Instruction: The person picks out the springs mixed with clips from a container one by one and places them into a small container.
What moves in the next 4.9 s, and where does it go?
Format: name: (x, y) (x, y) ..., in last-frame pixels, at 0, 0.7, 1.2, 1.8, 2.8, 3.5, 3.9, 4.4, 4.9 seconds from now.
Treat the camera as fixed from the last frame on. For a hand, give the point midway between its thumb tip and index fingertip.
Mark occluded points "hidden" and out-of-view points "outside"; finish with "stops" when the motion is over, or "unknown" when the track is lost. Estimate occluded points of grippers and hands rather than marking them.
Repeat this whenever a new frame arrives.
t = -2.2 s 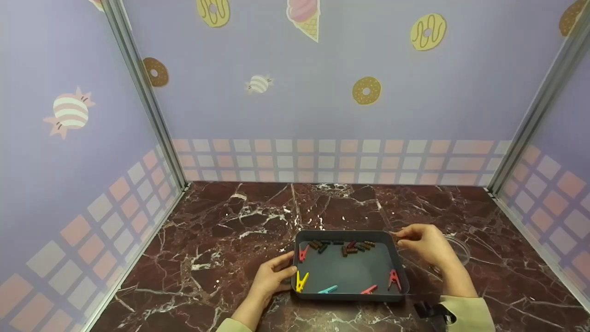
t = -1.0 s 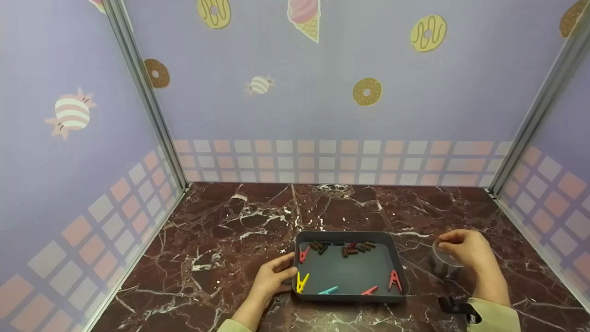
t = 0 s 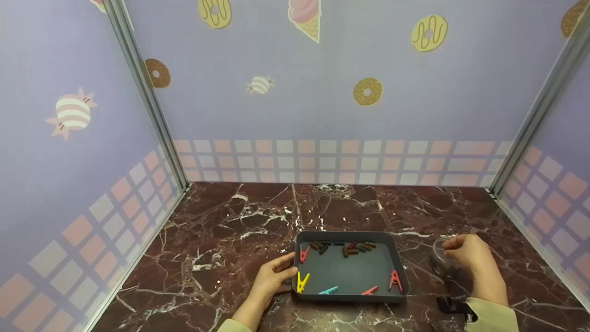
small brown coil spring: (345, 252) (345, 252) (345, 252) (345, 252) (345, 252) (357, 258) (358, 259) (365, 252) (377, 244)
right hand: (441, 246) (425, 239) (404, 235) (384, 237) (349, 252) (354, 259) (355, 258) (361, 250) (373, 241)

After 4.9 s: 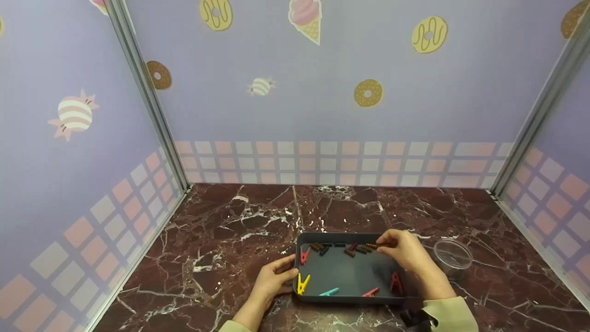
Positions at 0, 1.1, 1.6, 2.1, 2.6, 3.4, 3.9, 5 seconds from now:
small brown coil spring: (378, 245) (400, 238) (418, 238) (440, 242) (448, 248) hidden hidden hidden
right hand: (374, 243) (396, 235) (414, 235) (436, 238) (444, 245) (445, 245) (436, 239) (397, 231)

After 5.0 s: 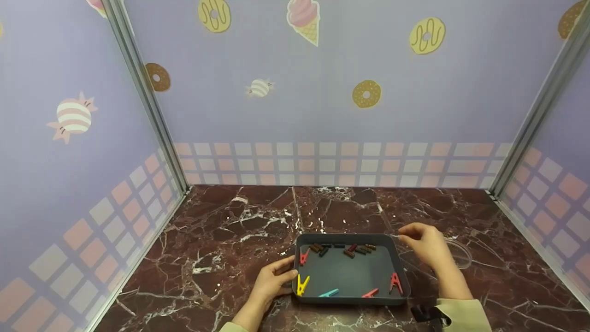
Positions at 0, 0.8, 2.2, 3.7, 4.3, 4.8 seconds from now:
small brown coil spring: (348, 255) (348, 255) (349, 259) (355, 257) (362, 252) (377, 244)
right hand: (396, 231) (368, 234) (345, 260) (350, 254) (355, 249) (369, 241)

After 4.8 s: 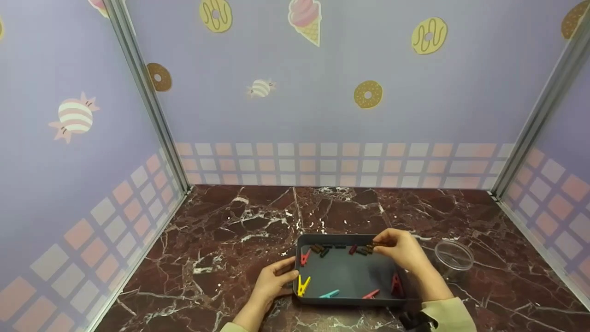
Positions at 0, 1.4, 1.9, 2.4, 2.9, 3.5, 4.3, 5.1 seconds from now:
small brown coil spring: (378, 244) (443, 244) hidden hidden hidden hidden hidden hidden
right hand: (371, 242) (438, 240) (441, 242) (436, 237) (425, 230) (399, 226) (363, 235) (356, 251)

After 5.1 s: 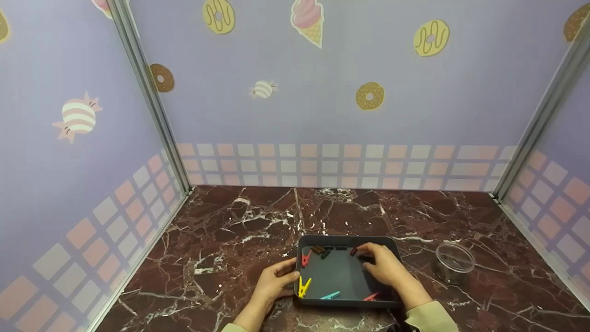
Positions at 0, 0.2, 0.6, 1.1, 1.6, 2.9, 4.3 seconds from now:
small dark coil spring: (363, 257) (363, 258) (364, 265) (365, 259) (371, 255) (399, 244) (446, 248)
right hand: (357, 253) (358, 257) (361, 263) (362, 257) (366, 252) (391, 242) (440, 244)

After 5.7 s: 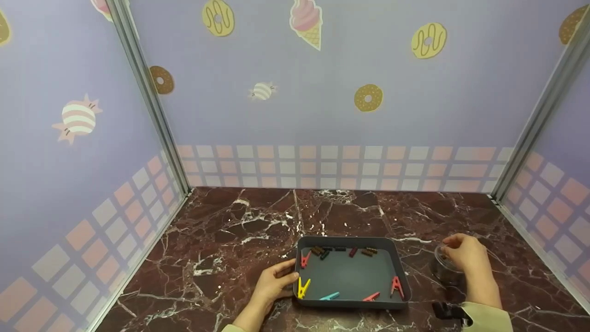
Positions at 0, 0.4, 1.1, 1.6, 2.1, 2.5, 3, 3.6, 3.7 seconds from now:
right hand: (440, 241) (432, 238) (409, 236) (384, 238) (363, 247) (359, 252) (362, 259) stops

